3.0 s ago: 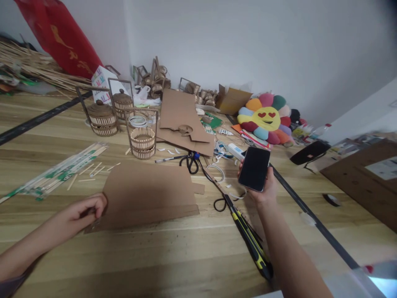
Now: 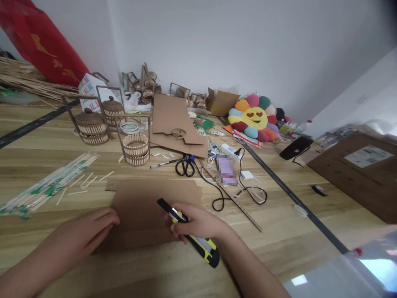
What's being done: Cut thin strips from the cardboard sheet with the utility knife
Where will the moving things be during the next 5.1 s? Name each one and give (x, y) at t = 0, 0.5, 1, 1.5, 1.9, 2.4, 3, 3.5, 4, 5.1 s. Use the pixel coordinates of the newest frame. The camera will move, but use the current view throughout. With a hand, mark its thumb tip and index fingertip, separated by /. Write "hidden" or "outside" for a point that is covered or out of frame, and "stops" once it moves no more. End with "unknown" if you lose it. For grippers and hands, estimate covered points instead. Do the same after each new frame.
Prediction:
yellow and black utility knife: (191, 234) (196, 225) (197, 223) (192, 228) (194, 225) (190, 227) (189, 217) (186, 215) (182, 225) (165, 223)
rectangular brown cardboard sheet: (153, 213) (154, 208) (153, 206) (151, 201) (153, 200) (153, 201) (153, 202) (151, 202) (151, 201) (154, 200)
left hand: (112, 225)/(120, 229) (138, 238)/(143, 232) (140, 237)/(142, 232) (139, 228)/(142, 227) (132, 216)/(135, 217) (155, 193)/(158, 183) (157, 202)/(160, 189) stops
right hand: (175, 231)/(169, 223) (186, 195)/(184, 194) (189, 194)/(184, 186) (181, 208)/(178, 193) (183, 205)/(180, 196) (175, 221)/(171, 215) (178, 195)/(175, 191) (178, 195)/(177, 192) (173, 210)/(172, 199) (163, 229)/(163, 221)

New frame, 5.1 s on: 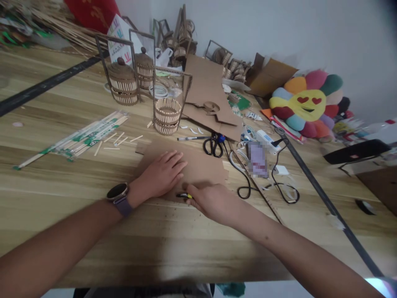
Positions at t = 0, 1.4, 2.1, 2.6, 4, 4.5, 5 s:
yellow and black utility knife: (189, 196) (182, 197) (184, 199) (188, 200) (198, 202) (205, 202) (197, 202)
left hand: (181, 174)/(185, 164) (182, 175)/(185, 165) (181, 176)/(185, 164) (181, 177)/(185, 164) (181, 177)/(185, 164) (181, 177)/(185, 164) (192, 182)/(196, 168)
right hand: (187, 202)/(187, 194) (198, 199)/(187, 196) (201, 198)/(190, 197) (204, 199)/(193, 199) (215, 201)/(201, 200) (221, 202)/(209, 200) (208, 202)/(203, 202)

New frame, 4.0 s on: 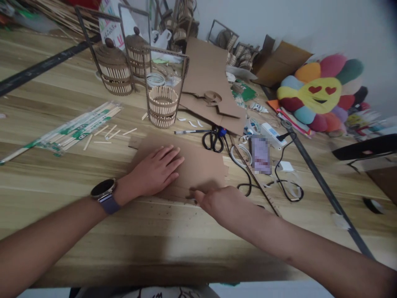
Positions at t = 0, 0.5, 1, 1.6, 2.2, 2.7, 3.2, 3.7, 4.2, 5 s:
yellow and black utility knife: (195, 199) (202, 199) (194, 199) (198, 201) (207, 203) (213, 206) (220, 209) (222, 211) (226, 212) (171, 192)
left hand: (177, 173)/(182, 160) (177, 173)/(182, 159) (189, 179)/(194, 163) (187, 178)/(193, 165) (187, 178)/(193, 165) (187, 178)/(193, 164) (186, 178)/(193, 164) (186, 178)/(193, 164) (187, 178)/(193, 165) (165, 146)/(176, 152)
right hand: (212, 199)/(198, 197) (219, 200)/(206, 197) (205, 200)/(200, 199) (213, 201)/(204, 200) (221, 203)/(214, 205) (230, 207)/(219, 205) (240, 210)/(226, 207) (234, 211)/(232, 213) (237, 213)/(234, 213) (174, 195)/(179, 192)

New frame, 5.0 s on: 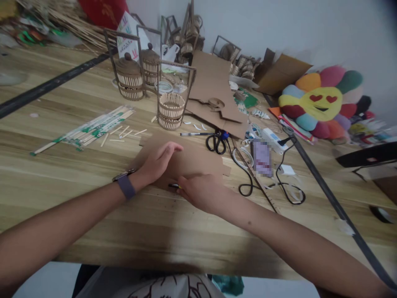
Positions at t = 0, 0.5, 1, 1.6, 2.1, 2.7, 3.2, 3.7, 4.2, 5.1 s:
yellow and black utility knife: (177, 188) (176, 188) (185, 192) (207, 200) (221, 206) (235, 212) (225, 202) (153, 177) (148, 177) (147, 177)
left hand: (173, 144)/(182, 151) (175, 145)/(183, 154) (181, 152)/(187, 162) (183, 152)/(187, 161) (183, 153)/(187, 161) (186, 158)/(186, 159) (158, 146)/(162, 142) (158, 155)/(163, 149) stops
right hand: (179, 190)/(183, 188) (185, 188)/(184, 187) (203, 192)/(194, 191) (222, 201)/(213, 198) (232, 206)/(227, 205) (238, 213)/(239, 212) (222, 204)/(222, 202) (153, 180)/(158, 176) (149, 182)/(155, 176) (152, 181)/(155, 176)

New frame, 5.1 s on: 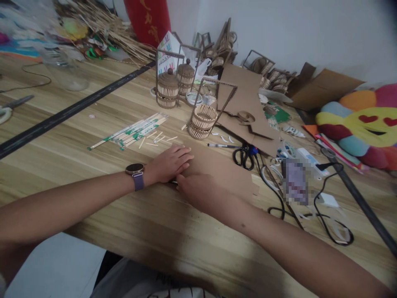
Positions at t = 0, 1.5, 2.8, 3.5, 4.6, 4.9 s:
yellow and black utility knife: (176, 183) (177, 185) (195, 193) (211, 202) (177, 184) (191, 191)
right hand: (181, 187)/(182, 183) (191, 189)/(183, 187) (205, 197)/(201, 196) (220, 205)/(216, 203) (184, 187)/(185, 185) (204, 192)/(199, 193)

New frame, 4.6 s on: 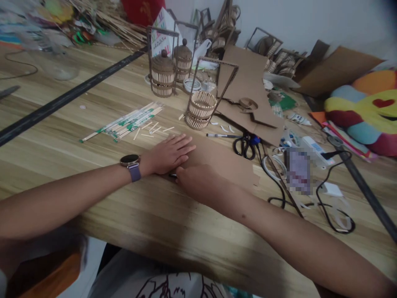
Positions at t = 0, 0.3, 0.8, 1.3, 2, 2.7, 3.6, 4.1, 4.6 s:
yellow and black utility knife: (175, 175) (188, 183) (239, 195) (183, 188) (175, 186) (181, 190) (182, 186) (183, 190) (226, 201)
rectangular brown cardboard sheet: (206, 166) (206, 166) (206, 170) (214, 176) (213, 174) (213, 174) (213, 171) (213, 171) (211, 175)
left hand: (187, 158)/(194, 147) (188, 158)/(194, 147) (190, 161)/(196, 149) (195, 166)/(200, 154) (196, 169)/(203, 156) (195, 170)/(204, 159) stops
right hand: (182, 179)/(183, 177) (202, 184)/(197, 185) (232, 199)/(231, 201) (192, 191)/(194, 191) (194, 188)/(188, 184) (201, 192)/(192, 193) (191, 189)/(192, 187) (202, 190)/(197, 193) (225, 205)/(223, 199)

